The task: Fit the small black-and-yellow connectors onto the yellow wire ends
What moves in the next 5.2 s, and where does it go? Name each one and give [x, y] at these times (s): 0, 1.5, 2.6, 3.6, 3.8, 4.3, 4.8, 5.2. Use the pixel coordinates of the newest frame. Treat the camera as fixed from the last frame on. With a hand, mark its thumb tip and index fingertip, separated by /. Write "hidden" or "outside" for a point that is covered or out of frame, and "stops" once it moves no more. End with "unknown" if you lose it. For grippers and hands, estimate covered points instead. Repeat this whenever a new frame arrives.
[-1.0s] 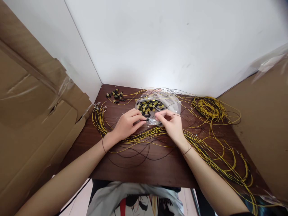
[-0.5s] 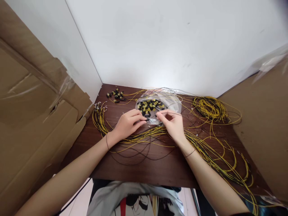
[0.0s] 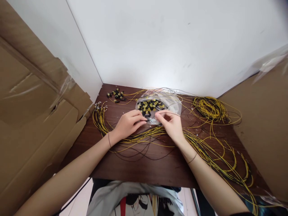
thin black wire: [176, 115] [167, 134] [172, 137] [175, 138] [177, 138] [194, 146] [202, 149] [200, 152]
small black connector: [148, 121] [148, 120] [147, 119] [146, 118] [146, 118] [137, 108] hidden hidden
left hand: [146, 122]/[147, 121] [146, 122]/[147, 121] [145, 121]/[146, 119] [143, 120]/[145, 119] [144, 120]/[145, 119] [135, 110]/[137, 109] [129, 107]/[129, 107] [133, 116]/[132, 118]
right hand: [155, 114]/[154, 116] [152, 119]/[150, 120] [153, 117]/[151, 119] [149, 119]/[148, 120] [154, 114]/[153, 116] [177, 103]/[177, 107] [188, 100]/[185, 105] [178, 102]/[173, 106]

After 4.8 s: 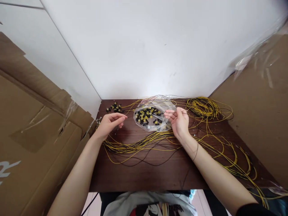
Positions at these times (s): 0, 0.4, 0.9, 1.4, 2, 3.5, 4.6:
thin black wire: [197, 149] [196, 151] [195, 153] [198, 153] stops
left hand: [127, 119]/[127, 119] [132, 127]/[132, 128] [131, 131]/[134, 141] [126, 128]/[129, 131] [120, 141]/[121, 140] [118, 138]/[116, 139] [119, 135]/[120, 137]
right hand: [178, 105]/[177, 110] [169, 109]/[166, 112] [166, 111]/[162, 115] [177, 106]/[172, 111] [177, 107]/[172, 112] [173, 108]/[170, 113] [172, 108]/[168, 113]

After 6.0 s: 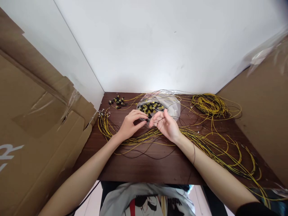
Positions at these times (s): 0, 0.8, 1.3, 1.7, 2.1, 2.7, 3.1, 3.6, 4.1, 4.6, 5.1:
thin black wire: [194, 151] [197, 150] [164, 137] stops
left hand: [146, 122]/[149, 120] [146, 121]/[147, 119] [147, 122]/[148, 121] [147, 123]/[148, 122] [147, 121]/[147, 122] [146, 120]/[146, 126] [146, 119]/[145, 127] stops
right hand: [165, 108]/[155, 121] [177, 103]/[169, 114] [150, 123]/[149, 121] [150, 123]/[150, 125] [152, 121]/[151, 122] [154, 119]/[155, 122] [153, 120]/[153, 122] [152, 121]/[154, 124] stops

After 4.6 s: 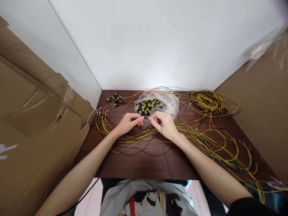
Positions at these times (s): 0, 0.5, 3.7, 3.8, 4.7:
thin black wire: [162, 136] [162, 136] [165, 143] stops

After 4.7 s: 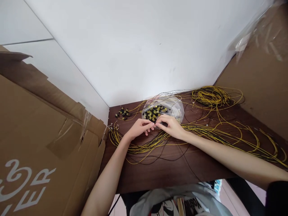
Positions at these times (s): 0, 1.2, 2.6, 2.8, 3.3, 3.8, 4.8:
thin black wire: [179, 146] [182, 148] [186, 148] [185, 147] [183, 148] [185, 148] [183, 149]
left hand: [156, 125]/[155, 130] [154, 125]/[155, 129] [151, 122]/[152, 121] [151, 122]/[152, 121] [153, 123]/[153, 124] [154, 124]/[154, 123] [150, 125]/[153, 121]
right hand: [156, 125]/[157, 128] [159, 122]/[159, 124] [162, 116]/[162, 120] [162, 116]/[162, 119] [160, 119]/[161, 121] [161, 121]/[158, 118] [159, 126]/[158, 126]

